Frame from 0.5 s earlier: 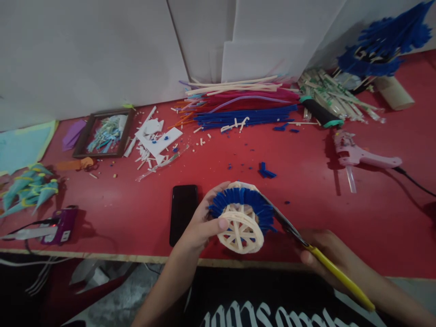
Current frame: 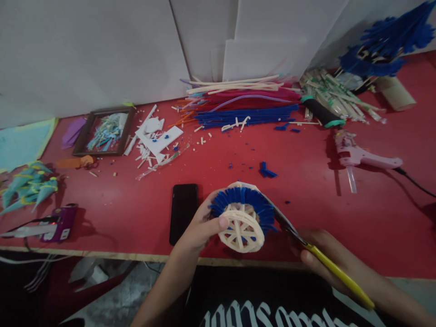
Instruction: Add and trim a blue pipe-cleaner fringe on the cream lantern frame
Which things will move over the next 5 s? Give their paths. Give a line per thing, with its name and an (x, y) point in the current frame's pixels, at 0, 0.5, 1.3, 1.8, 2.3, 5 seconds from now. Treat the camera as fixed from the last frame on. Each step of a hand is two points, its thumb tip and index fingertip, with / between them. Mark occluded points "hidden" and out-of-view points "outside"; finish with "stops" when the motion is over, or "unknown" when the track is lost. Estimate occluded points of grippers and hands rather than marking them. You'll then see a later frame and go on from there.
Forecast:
scissors with yellow and red handles: (307, 244) (310, 247) (315, 247) (316, 246) hidden hidden
left hand: (228, 221)/(230, 195) (227, 253)/(237, 198) (232, 249)/(230, 185) (237, 242)/(234, 184) (238, 242)/(234, 185) (226, 230)/(229, 183)
right hand: (299, 256)/(300, 264) (300, 254)/(298, 262) (308, 254)/(296, 261) (309, 255)/(294, 261) unknown

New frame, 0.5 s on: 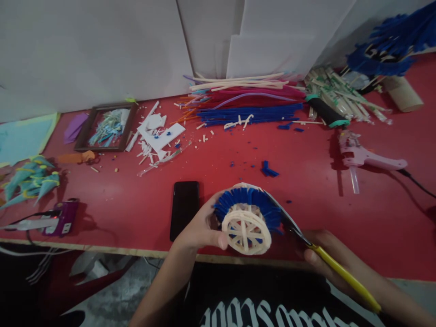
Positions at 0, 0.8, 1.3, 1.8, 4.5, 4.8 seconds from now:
left hand: (228, 249)/(238, 196) (232, 246)/(231, 183) (237, 240)/(235, 182) (238, 240)/(235, 182) (226, 227)/(230, 181) (227, 229)/(231, 183)
right hand: (299, 252)/(297, 260) (309, 252)/(296, 259) (310, 254)/(294, 259) unknown

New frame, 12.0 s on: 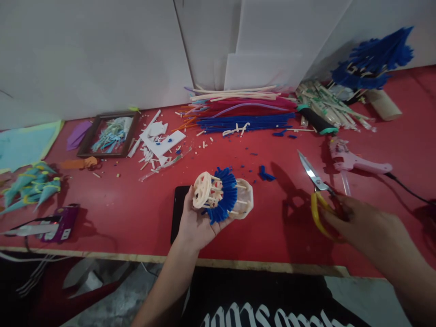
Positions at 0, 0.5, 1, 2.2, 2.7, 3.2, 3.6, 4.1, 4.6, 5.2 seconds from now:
cream lantern frame with blue fringe: (222, 195) (211, 192) (207, 193) (201, 206) (202, 192) (224, 159) (231, 165) (243, 180) (242, 176) (238, 171)
scissors with yellow and red handles: (324, 195) (315, 195) (315, 195) (315, 195) (315, 195) (283, 171) (266, 159) (269, 162) stops
left hand: (194, 186)/(211, 185) (184, 187)/(203, 181) (182, 188)/(198, 179) (175, 202)/(183, 196) (177, 189)/(187, 178) (201, 149)/(213, 150) (223, 158)/(215, 157) (233, 178)/(231, 163) (212, 160)/(246, 172) (249, 190)/(248, 177)
right hand: (312, 202)/(332, 214) (286, 225)/(297, 198) (220, 162)/(244, 139) (183, 153)/(188, 142) (210, 137)/(213, 126) unknown

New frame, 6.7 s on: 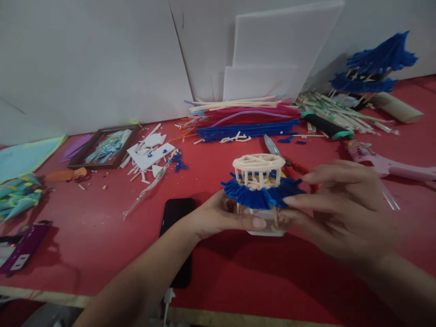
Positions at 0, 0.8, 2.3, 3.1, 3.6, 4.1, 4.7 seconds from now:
left hand: (273, 225)/(269, 205) (275, 227)/(268, 203) (271, 230)/(267, 205) (269, 231)/(267, 204) (267, 231)/(265, 203) (262, 229)/(263, 204) (262, 230)/(265, 202)
right hand: (281, 204)/(282, 203) (285, 200)/(279, 205) (296, 198)/(290, 207) (289, 207)/(284, 207) (292, 205)/(284, 215) (303, 204)/(295, 218) (301, 208)/(294, 216)

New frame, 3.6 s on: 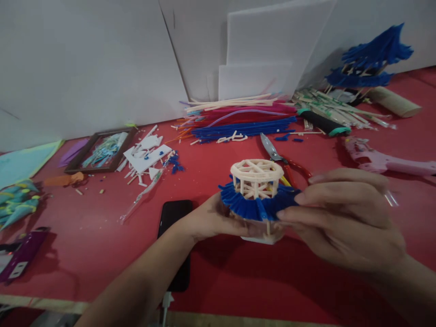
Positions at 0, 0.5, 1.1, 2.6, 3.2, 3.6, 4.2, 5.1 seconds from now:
cream lantern frame with blue fringe: (258, 198) (258, 198) (260, 198) (252, 187) (252, 190) (254, 190) (255, 192) (252, 191)
left hand: (262, 234)/(262, 204) (258, 232)/(260, 205) (258, 233)/(261, 203) (275, 227)/(270, 202) (272, 223)/(264, 208) (270, 223)/(265, 206) (270, 226)/(266, 207) (266, 224)/(264, 209)
right hand: (288, 206)/(280, 216) (298, 205)/(291, 219) (297, 209)/(289, 217) (278, 198)/(277, 205) (276, 201)/(277, 204) (278, 199)/(274, 204) (283, 199)/(280, 205) (288, 198)/(284, 204)

